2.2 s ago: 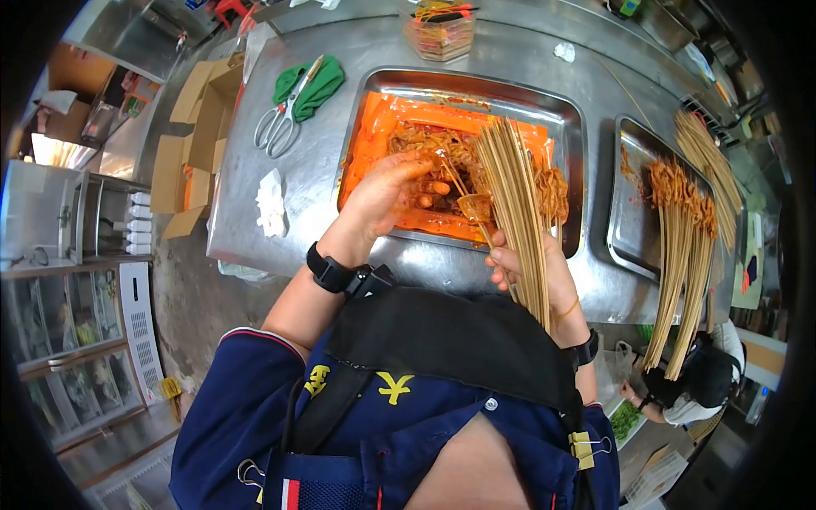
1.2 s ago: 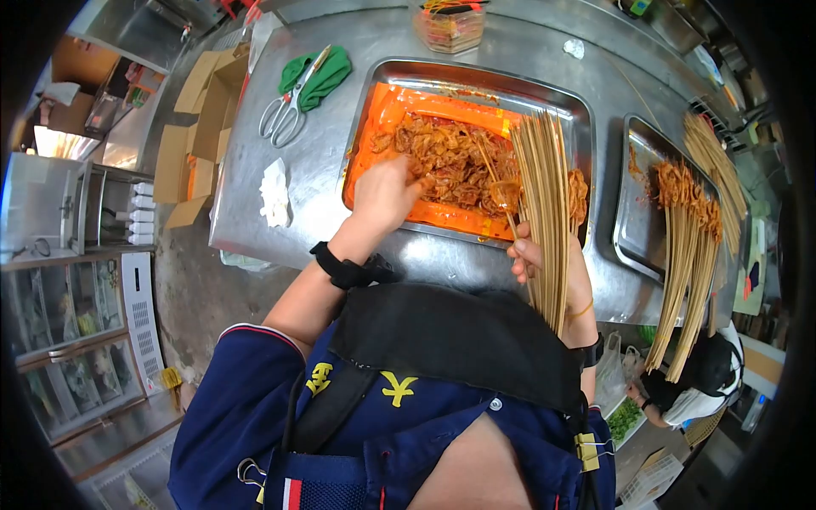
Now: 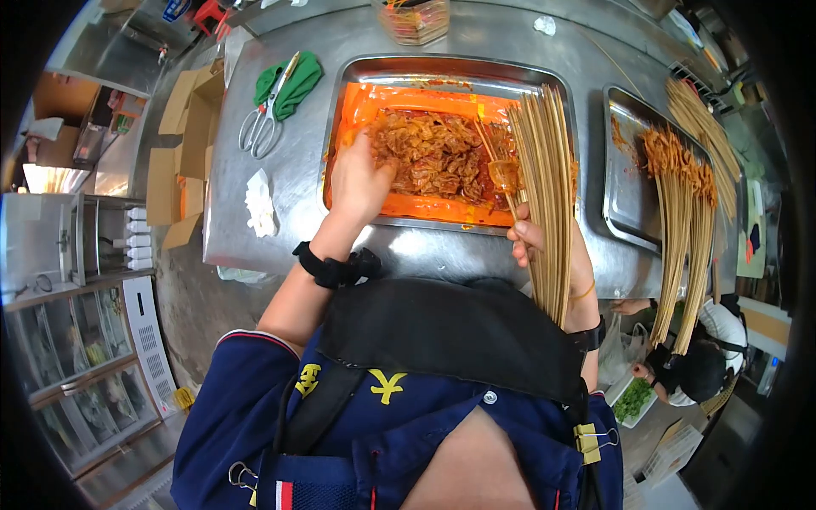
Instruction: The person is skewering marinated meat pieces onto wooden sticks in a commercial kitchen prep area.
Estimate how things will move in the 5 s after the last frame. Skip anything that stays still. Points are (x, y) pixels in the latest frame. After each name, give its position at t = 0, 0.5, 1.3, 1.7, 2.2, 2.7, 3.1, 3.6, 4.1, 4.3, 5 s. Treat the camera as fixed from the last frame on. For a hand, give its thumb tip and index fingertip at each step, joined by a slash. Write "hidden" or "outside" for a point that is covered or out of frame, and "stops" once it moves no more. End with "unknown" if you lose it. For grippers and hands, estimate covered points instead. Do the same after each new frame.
bundle of bamboo skewers: (549, 198) (560, 201) (554, 200) (552, 200) (551, 201) (549, 200) (534, 199) (530, 201) (523, 200) stops
bamboo skewer for meat: (504, 178) (517, 183) (509, 180) (508, 181) (508, 181) (504, 182) (488, 187) (480, 191) stops
marinated meat piece: hidden hidden hidden hidden hidden (380, 147) (403, 146) (431, 135) (438, 137) (448, 153) (441, 143)
left hand: (392, 158)/(388, 140) (424, 168)/(424, 164) (407, 159)/(409, 134) (403, 161)/(409, 125) (371, 161)/(358, 143) (381, 157)/(366, 153) (402, 146)/(410, 140) (430, 126)/(441, 119) (443, 138)/(449, 132) (453, 156)/(459, 150) (433, 128)/(439, 121)

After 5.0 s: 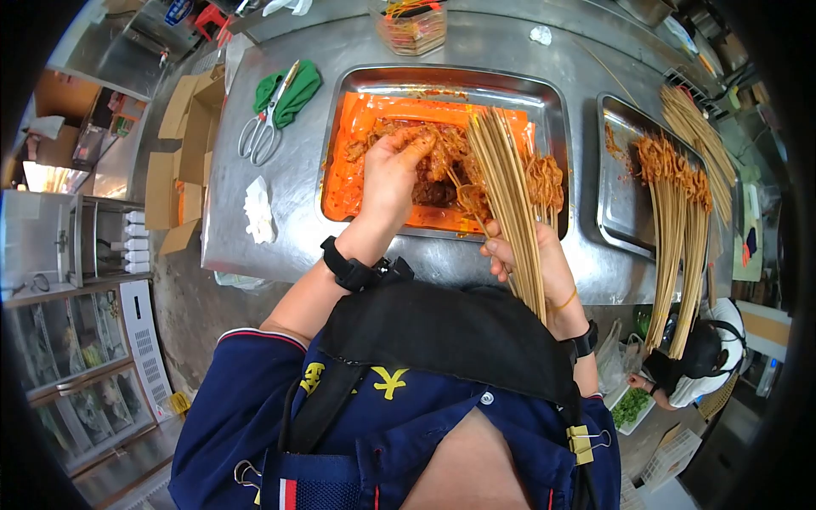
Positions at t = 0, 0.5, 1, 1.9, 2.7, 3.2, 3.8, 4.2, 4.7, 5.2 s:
bundle of bamboo skewers: (511, 209) (513, 210) (512, 209) (516, 210) (519, 210) (533, 207) (529, 207) (524, 208) (528, 208) (536, 208)
bamboo skewer for meat: (469, 203) (467, 206) (470, 203) (477, 204) (486, 209) (496, 203) hidden hidden hidden hidden
marinated meat piece: (436, 153) (442, 172) (438, 154) (453, 171) (476, 199) (488, 191) hidden hidden hidden hidden
left hand: (428, 138)/(434, 131) (435, 149)/(449, 148) (426, 139)/(439, 134) (454, 163)/(451, 155) (486, 198)/(492, 183) (489, 179)/(496, 176) (471, 168)/(470, 167) (467, 169)/(472, 176) (443, 156)/(444, 158) (419, 161)/(420, 152)
right hand: (491, 240)/(489, 232) (490, 243)/(485, 236) (492, 239)/(488, 230) (494, 237)/(493, 229) (496, 232)/(498, 231) (515, 230)/(502, 232) (509, 230)/(494, 232) (500, 233)/(494, 229) (503, 236)/(504, 231) (513, 233)/(512, 229)

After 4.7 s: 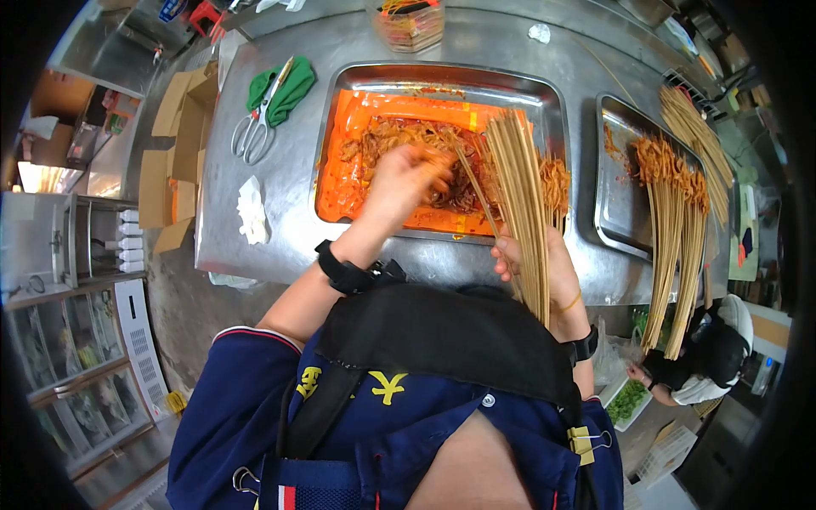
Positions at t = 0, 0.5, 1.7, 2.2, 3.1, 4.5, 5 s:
bundle of bamboo skewers: (527, 210) (535, 211) (523, 211) (519, 212) (506, 212) stops
bamboo skewer for meat: (482, 201) (493, 200) (483, 200) (477, 204) (459, 203) (464, 209) (467, 211)
marinated meat piece: hidden hidden (380, 154) (388, 149) (415, 139) (437, 178) (442, 163)
left hand: (440, 157)/(441, 159) (415, 161)/(416, 151) (383, 164)/(389, 147) (386, 152)/(388, 145) (419, 133)/(421, 124) (429, 154)/(442, 155) (428, 147)/(435, 138)
right hand: (501, 239)/(502, 234) (511, 236)/(510, 232) (501, 236)/(502, 233) (497, 239)/(497, 236) (486, 245)/(487, 243) stops

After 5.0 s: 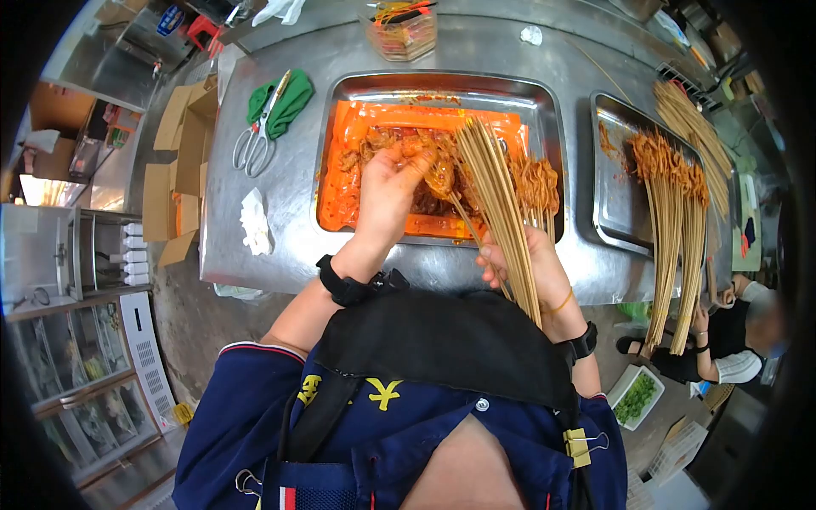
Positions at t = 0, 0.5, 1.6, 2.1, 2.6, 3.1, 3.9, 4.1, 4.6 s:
bundle of bamboo skewers: (504, 217) (509, 217) (523, 213) (513, 214) (514, 214) (515, 214) (536, 214) (549, 213) (549, 213)
bamboo skewer for meat: hidden hidden hidden (475, 202) (477, 204) (479, 211) (493, 201) (507, 201) (507, 201)
marinated meat piece: (437, 170) (458, 196) hidden hidden hidden hidden hidden hidden hidden
left hand: (424, 155)/(430, 146) (454, 189)/(456, 183) (468, 177)/(465, 168) (461, 176)/(469, 183) (460, 177)/(469, 177) (455, 171)/(469, 176) (427, 152)/(428, 151) (422, 139)/(428, 131) (420, 157)/(421, 146)
right hand: (486, 246)/(485, 245) (490, 239)/(491, 238) (502, 239)/(488, 234) (493, 240)/(484, 233) (494, 239)/(486, 228) (495, 238)/(494, 234) (512, 238)/(509, 232) (524, 238)/(520, 232) (524, 238)/(519, 235)

